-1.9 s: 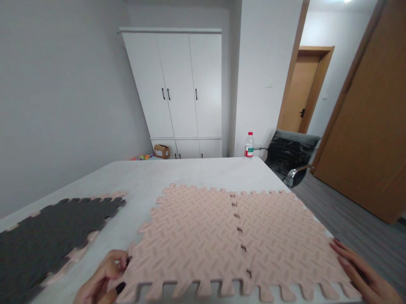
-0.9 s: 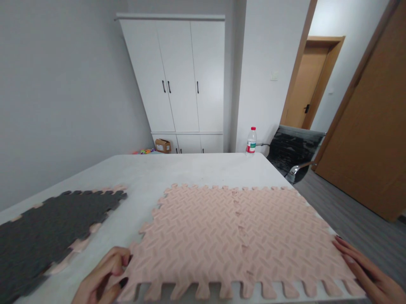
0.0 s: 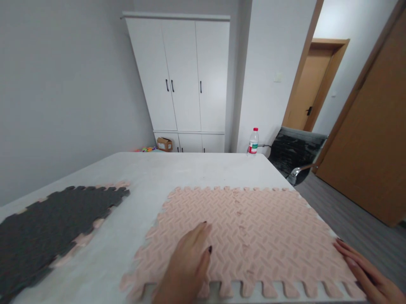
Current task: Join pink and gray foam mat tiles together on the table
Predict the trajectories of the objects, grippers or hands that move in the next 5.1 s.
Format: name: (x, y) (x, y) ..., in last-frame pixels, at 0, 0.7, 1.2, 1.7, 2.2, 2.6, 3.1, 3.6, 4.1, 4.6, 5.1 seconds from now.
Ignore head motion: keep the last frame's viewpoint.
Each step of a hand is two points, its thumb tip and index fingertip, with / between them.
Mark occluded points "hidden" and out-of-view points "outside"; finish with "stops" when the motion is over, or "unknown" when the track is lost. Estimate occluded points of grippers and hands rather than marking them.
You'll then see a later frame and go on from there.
gray foam mat tile: (58, 220) (58, 220) (58, 220) (58, 220) (58, 220) (58, 220) (137, 196) (198, 177) (247, 163) (257, 172) (256, 174)
left hand: (203, 249)/(208, 228) (252, 257)/(249, 235) (249, 259)/(247, 238) (242, 261)/(245, 235) (253, 286)/(249, 254) (114, 251)/(118, 234) unknown
right hand: (350, 267)/(339, 251) (313, 237)/(307, 227) (239, 213)/(232, 202) (229, 203)/(231, 191) (229, 205)/(231, 193) (231, 207)/(232, 196) (247, 209)/(244, 199) (250, 203)/(240, 209) (288, 166)/(283, 166) (282, 172)/(286, 168) (279, 177)/(282, 173)

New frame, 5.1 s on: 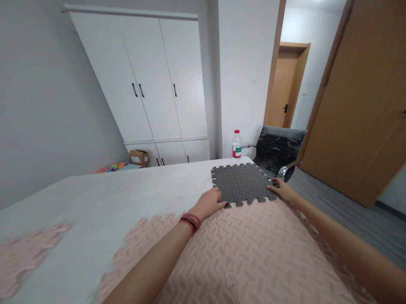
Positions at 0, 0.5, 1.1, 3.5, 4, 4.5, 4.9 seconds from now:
pink foam mat tile: (11, 261) (11, 261) (11, 261) hidden (36, 208) (186, 195) (188, 192)
left hand: (226, 203)/(220, 202) (228, 205)/(241, 202) (229, 207)/(241, 202) unknown
right hand: (268, 185)/(271, 179) (261, 192)/(265, 180) (258, 198)/(271, 182) (262, 200)/(265, 185) (262, 199)/(266, 185) (263, 195)/(264, 185) (264, 193)/(264, 185)

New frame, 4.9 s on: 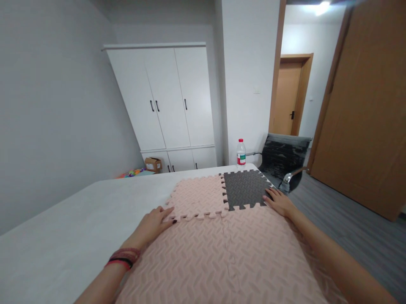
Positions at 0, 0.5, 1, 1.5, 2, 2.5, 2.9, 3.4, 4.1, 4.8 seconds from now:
left hand: (173, 219)/(174, 209) (171, 217)/(171, 207) (172, 218)/(171, 209) (172, 222)/(175, 213) (179, 226)/(178, 217) (184, 230)/(185, 216) (195, 225)/(194, 214) (195, 218)/(194, 218) (224, 192)/(222, 184) (223, 185)/(221, 179)
right hand: (265, 197)/(266, 190) (265, 196)/(267, 190) (265, 197)/(267, 190) (266, 197)/(267, 190) (263, 198)/(263, 191) (211, 211)/(212, 201) (209, 211)/(213, 201) unknown

